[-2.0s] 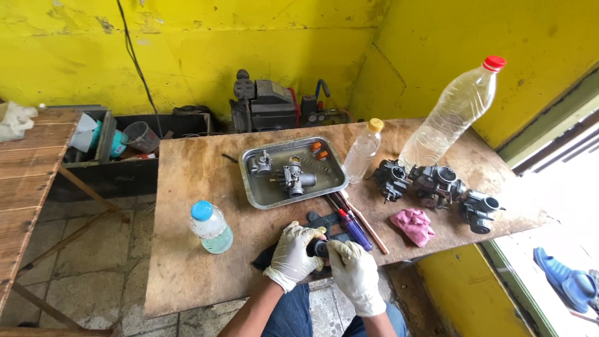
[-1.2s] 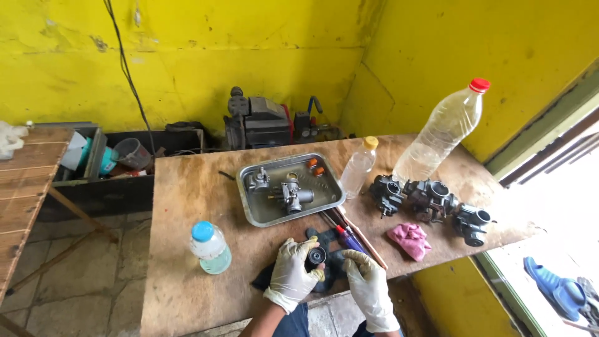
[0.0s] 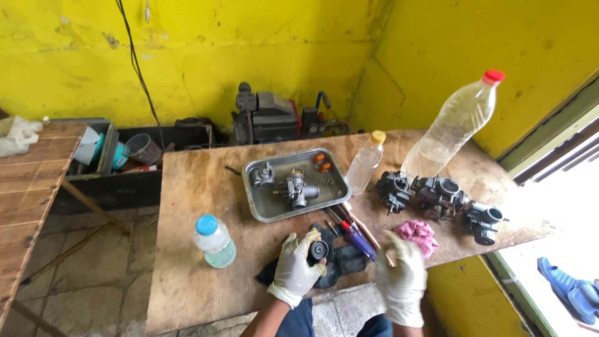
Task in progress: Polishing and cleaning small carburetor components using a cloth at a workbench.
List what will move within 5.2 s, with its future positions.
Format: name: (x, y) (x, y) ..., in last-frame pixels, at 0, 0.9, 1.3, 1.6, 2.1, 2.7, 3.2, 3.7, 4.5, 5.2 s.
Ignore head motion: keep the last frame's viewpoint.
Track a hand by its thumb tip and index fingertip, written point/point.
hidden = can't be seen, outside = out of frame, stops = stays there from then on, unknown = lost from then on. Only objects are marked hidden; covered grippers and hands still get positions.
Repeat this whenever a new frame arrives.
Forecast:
pink cloth: (417, 237) (369, 253) (322, 245) (322, 253) (325, 249) (320, 260) (340, 256) (331, 257) (327, 263) (320, 273)
left hand: (323, 260)/(317, 231) (329, 257)/(321, 233) (316, 261)/(322, 237) (317, 259)/(322, 237) (315, 260)/(321, 235) (317, 258)/(321, 235) (318, 260)/(321, 234) (321, 259)/(316, 227) (310, 256)/(309, 223) (311, 256)/(307, 224)
right hand: (383, 246)/(385, 231) (370, 253)/(356, 252) (325, 246)/(329, 249) (327, 250)/(323, 249) (325, 251)/(330, 246) (321, 245)/(322, 244) (346, 239)/(348, 238) (332, 248)/(327, 233) (327, 257)/(323, 240) (323, 252)/(318, 240)

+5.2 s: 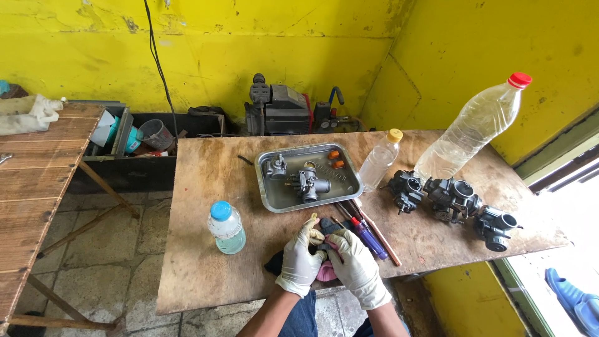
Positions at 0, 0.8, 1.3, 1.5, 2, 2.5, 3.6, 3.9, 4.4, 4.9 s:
pink cloth: (327, 268) (338, 259) (334, 262) (334, 263) (334, 266) (332, 267) (334, 268) (335, 270) (337, 267) (337, 261)
left hand: (319, 251)/(317, 218) (316, 252)/(320, 220) (321, 242)/(317, 218) (320, 242)/(320, 217) (323, 253)/(330, 222) (322, 250)/(333, 226) (326, 252)/(330, 228) (320, 254)/(330, 228) (327, 252)/(331, 226) (328, 255)/(325, 214)
right hand: (331, 247)/(327, 235) (335, 252)/(338, 238) (331, 246)/(328, 239) (333, 246)/(329, 240) (339, 243)/(339, 237) (335, 243)/(333, 238) (331, 235)/(331, 240) (328, 244)/(333, 245) (341, 233)/(342, 239) (333, 244)/(339, 235)

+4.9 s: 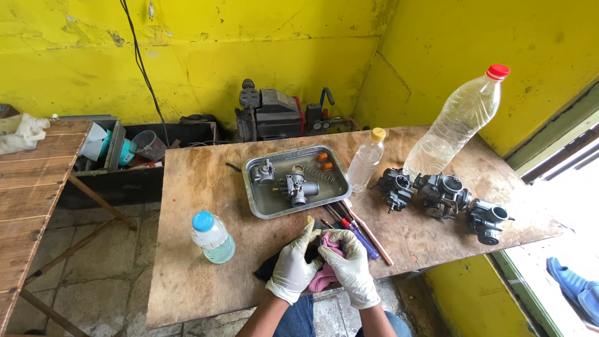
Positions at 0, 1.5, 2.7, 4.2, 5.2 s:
pink cloth: (326, 265) (324, 271) (329, 266) (324, 268) (319, 275)
left hand: (318, 259)/(311, 217) (311, 255)/(320, 229) (321, 250)/(322, 235) (313, 238)/(320, 235) (317, 239)/(318, 237)

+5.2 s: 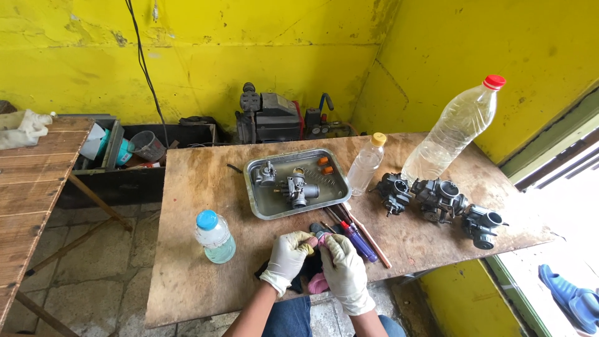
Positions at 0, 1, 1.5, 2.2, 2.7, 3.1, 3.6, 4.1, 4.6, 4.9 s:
round black carburetor cap: (317, 238) (320, 240) (318, 236) (317, 234) (313, 232) (324, 230) (353, 227) (392, 233) stops
pink cloth: (319, 276) (327, 271) (325, 269) (318, 275) (322, 269) (326, 268) (326, 264) stops
left hand: (317, 240)/(318, 239) (321, 252)/(325, 246) (315, 244)/(317, 239) (315, 240)/(316, 237) (309, 237)/(311, 231) (329, 251)/(322, 230) (319, 253)/(320, 242) (315, 245)/(314, 242) stops
right hand: (323, 246)/(326, 237) (328, 235)/(327, 245) (322, 246)/(324, 233) (320, 248)/(321, 241) (317, 244)/(321, 227) (328, 233)/(329, 230) (356, 228)/(356, 226) (394, 229)/(401, 232) (359, 232)/(359, 230) (347, 234)/(345, 230)

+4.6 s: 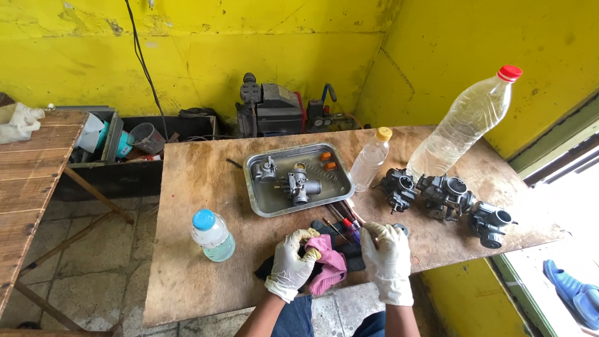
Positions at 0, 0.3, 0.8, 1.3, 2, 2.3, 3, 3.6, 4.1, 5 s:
pink cloth: (327, 263) (327, 263) (324, 261) (322, 256) (376, 224) (383, 210) (363, 208) (369, 212) stops
left hand: (317, 246)/(315, 237) (316, 246)/(315, 230) (316, 246)/(315, 229) (310, 241)/(309, 229) (309, 235)/(311, 230) (308, 235)/(311, 230) (309, 235)/(311, 230) (311, 237)/(312, 232) (309, 245)/(312, 234) (303, 232)/(308, 230)
right hand: (363, 231)/(363, 229) (350, 233)/(348, 229) (340, 227)/(336, 223) (318, 292)/(322, 229) (390, 224)/(397, 220) (391, 213)/(400, 204) (360, 215)/(368, 210) (273, 175)/(275, 148) (267, 173)/(273, 158) (278, 177)/(281, 163)

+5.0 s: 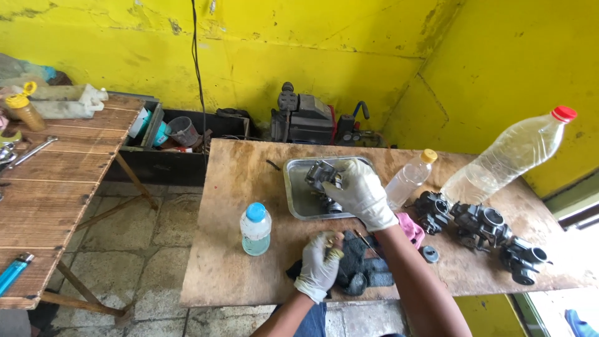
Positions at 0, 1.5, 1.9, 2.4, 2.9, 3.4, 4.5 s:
silver carburetor float bowl: (321, 175) (341, 258) stops
pale pink toothbrush: (404, 232) (404, 232) (404, 232) (407, 238) (401, 224) (376, 210) (386, 223)
left hand: (340, 239)/(343, 238) (328, 237)/(328, 227) (329, 237)/(329, 227) (332, 237)/(333, 227) (347, 246)/(344, 234) (350, 247)/(346, 238) (344, 246)/(344, 236)
right hand: (324, 182)/(328, 170) (400, 246)/(394, 237) (400, 245)/(399, 242) (414, 248)/(407, 242) (395, 234)/(386, 225) (379, 221)/(386, 208) (381, 220)/(379, 226)

